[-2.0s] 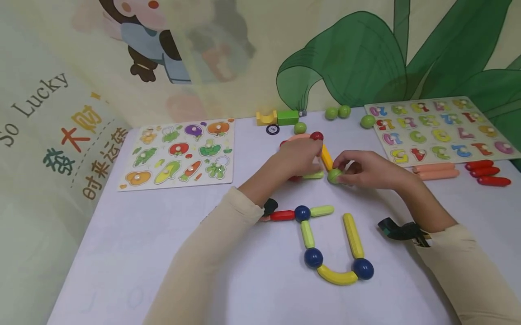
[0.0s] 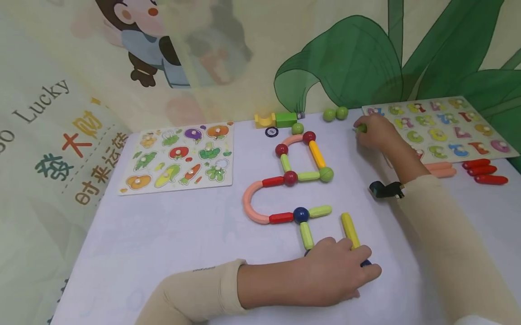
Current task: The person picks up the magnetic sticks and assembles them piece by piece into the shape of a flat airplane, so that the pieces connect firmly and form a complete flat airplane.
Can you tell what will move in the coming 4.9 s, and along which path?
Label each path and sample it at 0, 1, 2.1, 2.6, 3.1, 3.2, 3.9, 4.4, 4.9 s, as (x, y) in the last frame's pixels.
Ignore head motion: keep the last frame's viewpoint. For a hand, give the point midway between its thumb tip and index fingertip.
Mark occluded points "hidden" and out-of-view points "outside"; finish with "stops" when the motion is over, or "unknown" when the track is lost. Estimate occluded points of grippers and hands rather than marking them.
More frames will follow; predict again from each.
green magnetic ball: (361, 129) (336, 204) stops
pink magnetic stick: (443, 172) (443, 172) (443, 172) (432, 177) (424, 181) (404, 182) (350, 178) stops
pink magnetic stick: (438, 166) (438, 166) (438, 166) (438, 166) (438, 166) (438, 166) (438, 166) (424, 168) (351, 198)
left hand: (366, 290) (362, 289) (313, 211) (312, 210) (312, 197) (311, 196) unknown
right hand: (356, 131) (327, 199) (327, 200) (389, 173) (422, 183) (404, 186) (361, 178) (417, 172) (352, 203)

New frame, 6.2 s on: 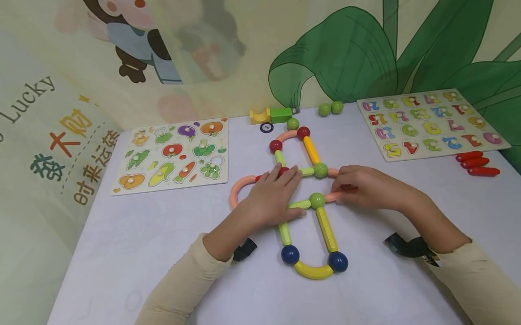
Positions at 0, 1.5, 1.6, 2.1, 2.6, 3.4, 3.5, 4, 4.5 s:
green magnetic ball: (321, 171) (302, 172) stops
green magnetic ball: (317, 200) (306, 201) stops
green magnetic ball: (293, 124) (293, 125) (299, 127) (353, 178) (353, 175) (356, 191) (354, 191) (355, 181) (355, 183)
pink magnetic stick: (337, 172) (329, 179) stops
multicolored magnetic stick assembly: (297, 190) (285, 190) stops
right hand: (333, 200) (292, 130) (296, 132) (340, 186) (338, 181) (341, 200) (340, 202) (341, 189) (459, 148)

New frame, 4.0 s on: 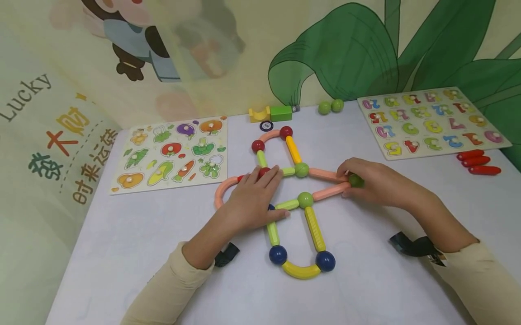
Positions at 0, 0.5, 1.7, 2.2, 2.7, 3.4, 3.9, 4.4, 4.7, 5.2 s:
green magnetic ball: (337, 106) (337, 106) (337, 106) (337, 106) (337, 106) (337, 106) (344, 114) (377, 154) (374, 158) (373, 157)
short red magnetic stick: (471, 154) (472, 153) (372, 170) (364, 169) stops
short red magnetic stick: (476, 161) (476, 161) (476, 161) (465, 163) (373, 181) stops
right hand: (341, 188) (460, 147) (376, 169) (462, 168) (370, 187) (360, 123) (340, 116) (368, 160) (365, 168) (343, 119)

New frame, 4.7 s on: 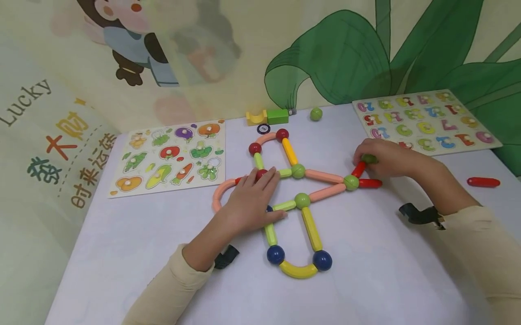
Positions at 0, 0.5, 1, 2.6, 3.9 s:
green magnetic ball: (316, 114) (316, 114) (314, 135) (391, 188) (391, 188)
short red magnetic stick: (484, 181) (484, 181) (484, 181) (463, 173) hidden
right hand: (360, 169) (338, 121) (312, 140) (440, 163) unknown

